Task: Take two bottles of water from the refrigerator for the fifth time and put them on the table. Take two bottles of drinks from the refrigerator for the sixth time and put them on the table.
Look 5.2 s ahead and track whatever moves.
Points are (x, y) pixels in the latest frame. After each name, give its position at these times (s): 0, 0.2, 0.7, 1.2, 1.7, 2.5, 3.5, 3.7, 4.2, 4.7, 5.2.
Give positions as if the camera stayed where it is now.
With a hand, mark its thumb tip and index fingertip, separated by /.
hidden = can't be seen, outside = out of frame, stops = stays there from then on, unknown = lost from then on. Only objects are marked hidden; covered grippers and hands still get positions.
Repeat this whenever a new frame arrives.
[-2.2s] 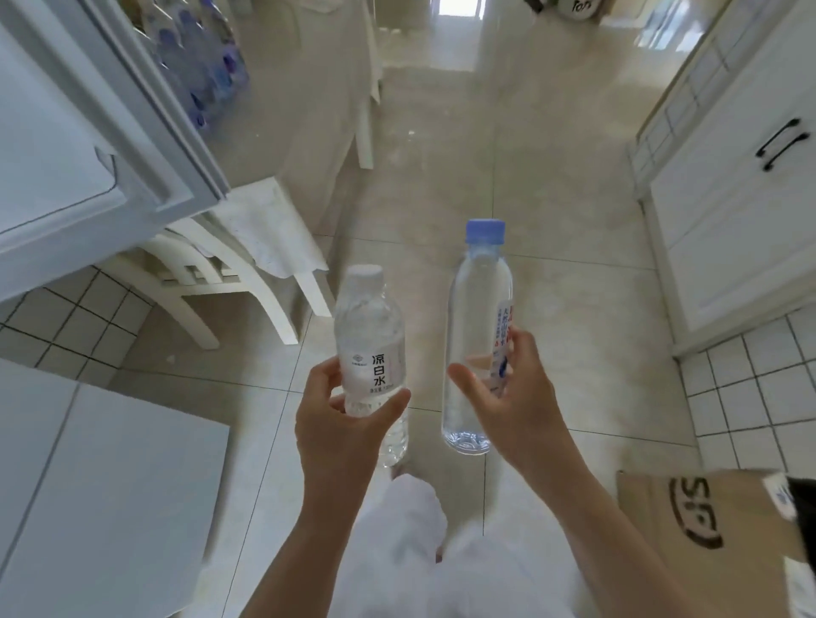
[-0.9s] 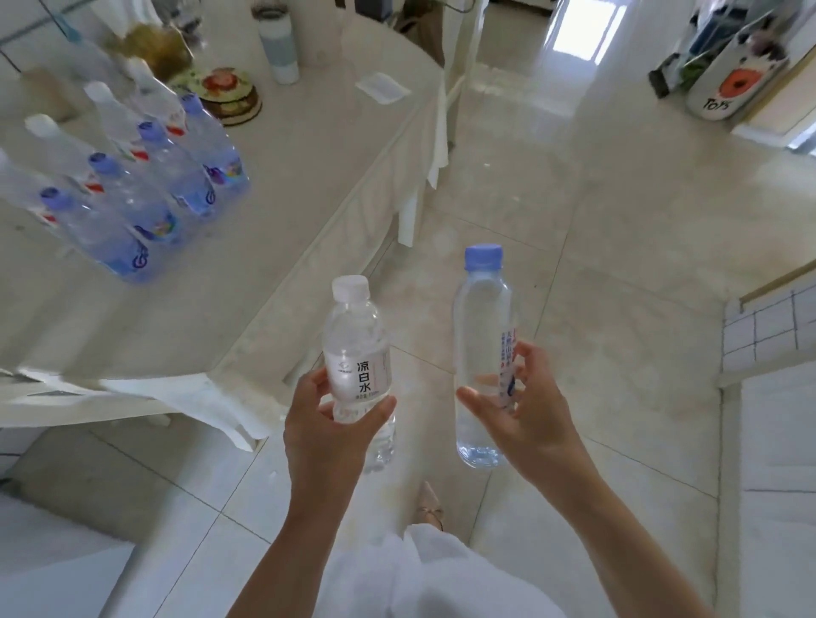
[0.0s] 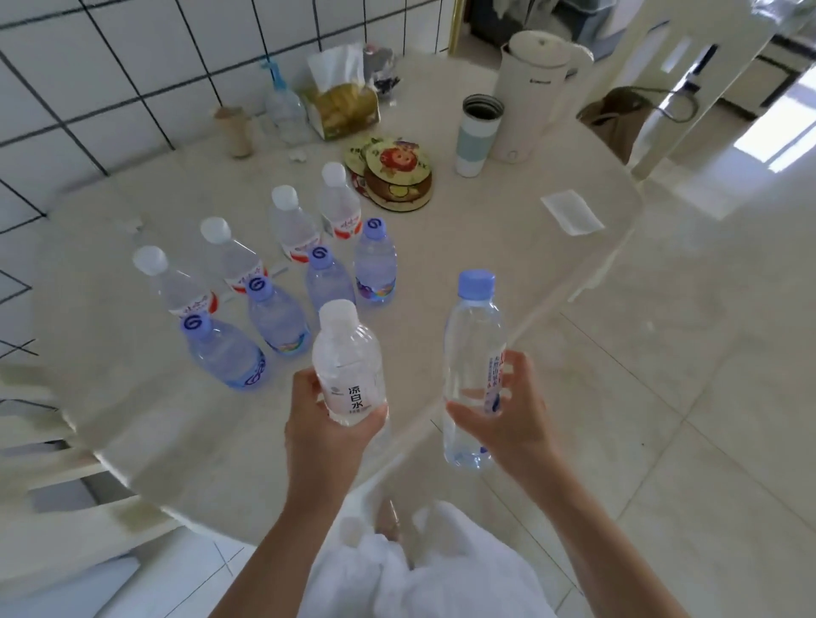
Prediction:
small clear bottle with white label: (348, 367) (347, 333) (357, 318) (367, 322) (364, 321) (371, 314) hidden hidden hidden hidden hidden
tall clear bottle with blue cap: (473, 367) (443, 317) (405, 263) (412, 275) (409, 278) (413, 286) hidden hidden hidden hidden hidden
left hand: (387, 411)/(337, 381) (380, 373)/(341, 334) (392, 336)/(345, 322) (393, 335)/(349, 318) (390, 336)/(350, 319) (396, 413)/(385, 398) outside outside unknown
right hand: (447, 408)/(482, 363) (427, 360)/(449, 325) (414, 315)/(410, 269) (415, 317)/(403, 277) (413, 320)/(402, 281) (443, 346)/(430, 324) outside outside outside unknown

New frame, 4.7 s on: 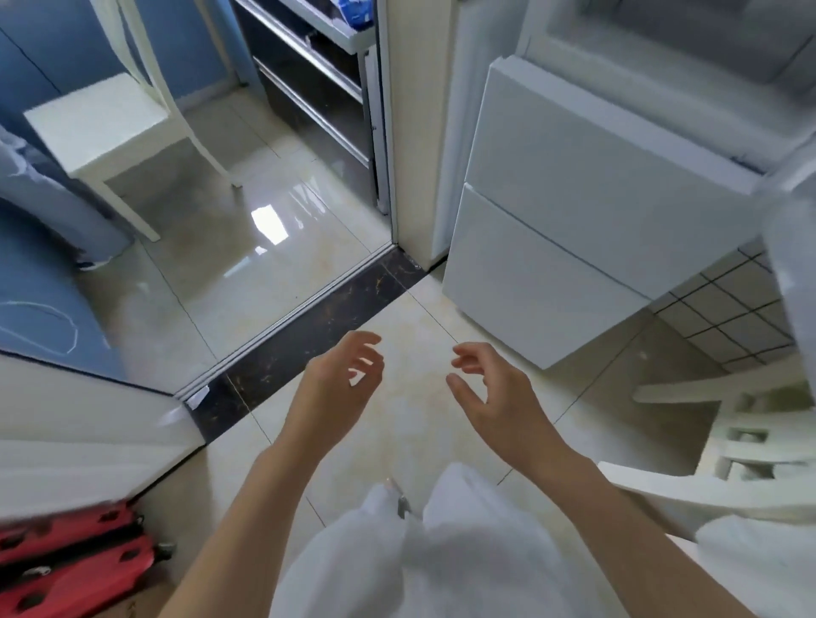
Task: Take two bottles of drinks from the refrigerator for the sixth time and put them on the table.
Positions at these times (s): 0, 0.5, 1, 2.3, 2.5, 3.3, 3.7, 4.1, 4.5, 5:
yellow juice bottle: hidden hidden outside outside outside outside outside outside outside (687, 154)
clear water bottle with red label: hidden hidden outside outside outside outside outside outside outside (630, 341)
left hand: (374, 371)/(378, 343) (480, 150)/(490, 136) (599, 5)/outside outside outside outside outside outside outside (617, 232)/(676, 207)
right hand: (449, 374)/(452, 348) (552, 150)/(561, 137) outside outside outside outside outside outside outside (638, 233)/(656, 278)

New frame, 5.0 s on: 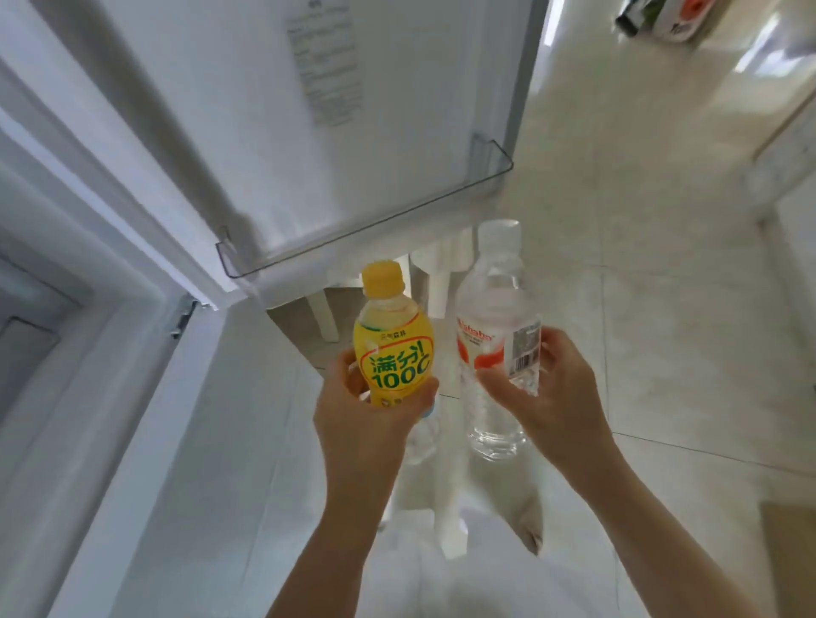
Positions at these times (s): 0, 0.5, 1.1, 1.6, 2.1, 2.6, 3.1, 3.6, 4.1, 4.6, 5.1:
yellow juice bottle: (396, 359) (703, 326) (663, 181) (607, 89) (566, 42) (488, 43) (428, 68) (420, 88) stops
clear water bottle with red label: (498, 342) (753, 350) (698, 222) (639, 124) (584, 67) (493, 67) (432, 84) (421, 106) (426, 109) (425, 108) (423, 103)
left hand: (437, 391)/(386, 354) (705, 370)/(670, 333) (666, 222)/(636, 196) (614, 125)/(590, 109) (575, 73)/(551, 64) (499, 70)/(474, 62) (440, 84)/(418, 86) (430, 101)/(409, 100) stops
right hand: (472, 368)/(506, 338) (754, 364)/(787, 332) (699, 209)/(723, 190) (640, 109)/(657, 88) (596, 50)/(595, 33) (512, 52)/(504, 25) (450, 72)/(437, 46) (433, 93)/(419, 75) (434, 99)/(421, 79) (433, 98)/(420, 79) (436, 90)/(423, 75)

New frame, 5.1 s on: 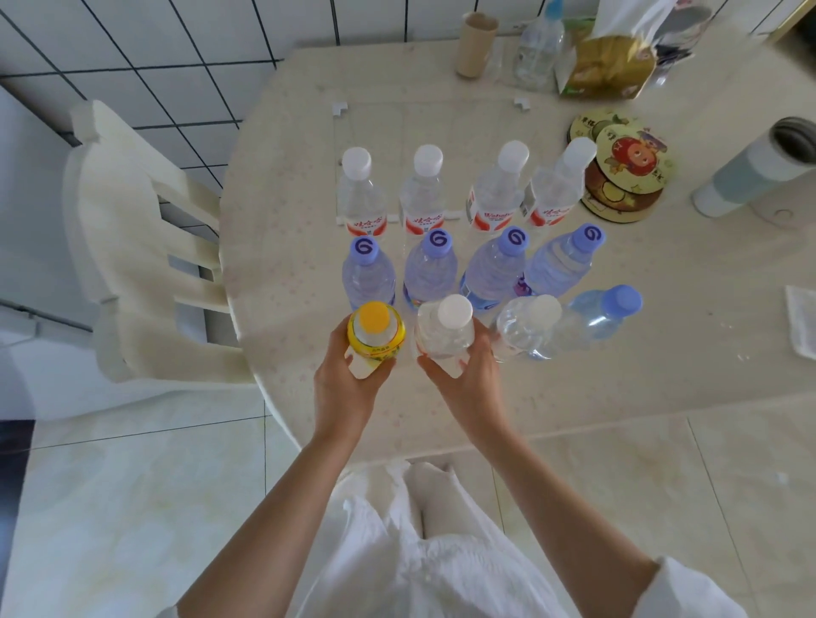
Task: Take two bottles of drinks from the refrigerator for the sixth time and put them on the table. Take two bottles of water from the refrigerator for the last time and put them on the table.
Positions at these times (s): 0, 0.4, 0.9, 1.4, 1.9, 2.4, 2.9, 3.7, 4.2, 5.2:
left hand: (398, 357)/(361, 317) (383, 428)/(371, 402) outside outside outside outside outside outside outside outside
right hand: (416, 357)/(460, 314) (454, 422)/(470, 384) outside outside outside outside outside outside outside outside

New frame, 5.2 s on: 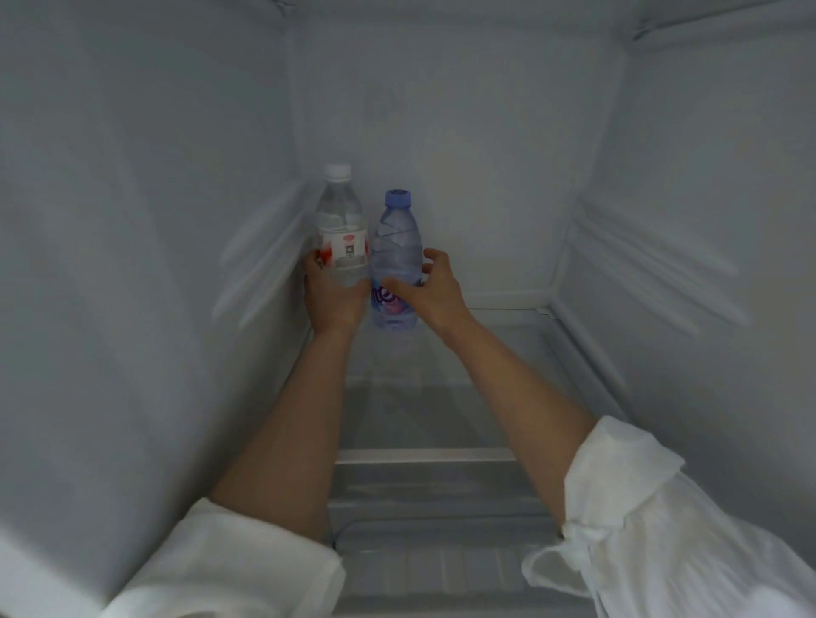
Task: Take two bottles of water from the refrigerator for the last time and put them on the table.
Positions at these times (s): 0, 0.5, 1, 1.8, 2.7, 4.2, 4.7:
clear water bottle with red label: (342, 242) (344, 254) (333, 304) outside hidden hidden hidden
blue water bottle with purple label: (396, 261) (402, 267) (452, 303) hidden hidden hidden hidden
left hand: (378, 279)/(332, 260) (383, 291)/(339, 271) (384, 345)/(327, 322) unknown
right hand: (385, 282)/(425, 255) (384, 290)/(410, 280) (427, 342)/(464, 313) unknown

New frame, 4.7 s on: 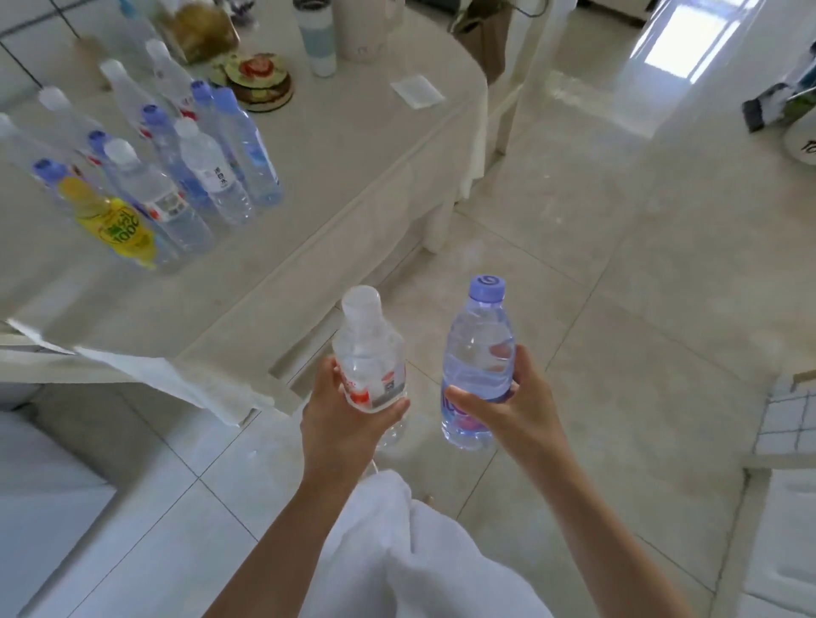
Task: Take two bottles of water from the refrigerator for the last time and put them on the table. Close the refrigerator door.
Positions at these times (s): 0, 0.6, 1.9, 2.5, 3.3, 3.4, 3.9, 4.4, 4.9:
clear water bottle with red label: (370, 363) (270, 225) (247, 214) (240, 194) stops
blue water bottle with purple label: (478, 363) (362, 204) (294, 196) (288, 185) stops
left hand: (412, 404)/(354, 365) (306, 238)/(257, 218) (270, 211)/(232, 194) (256, 187)/(220, 177) (234, 285)/(232, 270) (250, 301)/(248, 285) (195, 464)/(185, 451) outside outside
right hand: (450, 399)/(481, 358) (337, 217)/(358, 193) (291, 199)/(274, 173) (290, 183)/(283, 152) (295, 217)/(289, 212) (295, 228)/(288, 225) (205, 327)/(190, 324) outside outside

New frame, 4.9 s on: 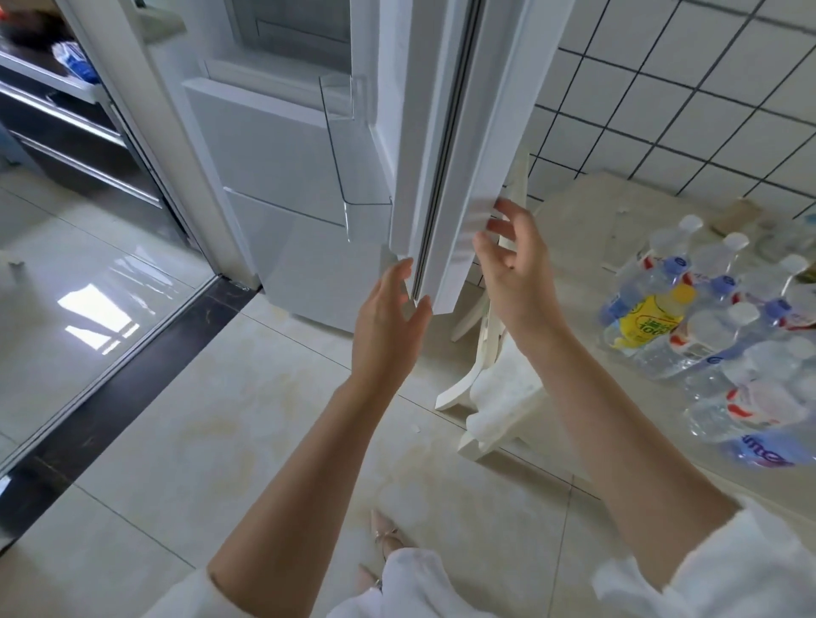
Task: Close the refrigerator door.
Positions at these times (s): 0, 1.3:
white refrigerator door: (453, 147) (262, 67)
left hand: (425, 296)/(413, 262) (190, 217)/(158, 183)
right hand: (481, 230)/(491, 201) (177, 184)/(192, 138)

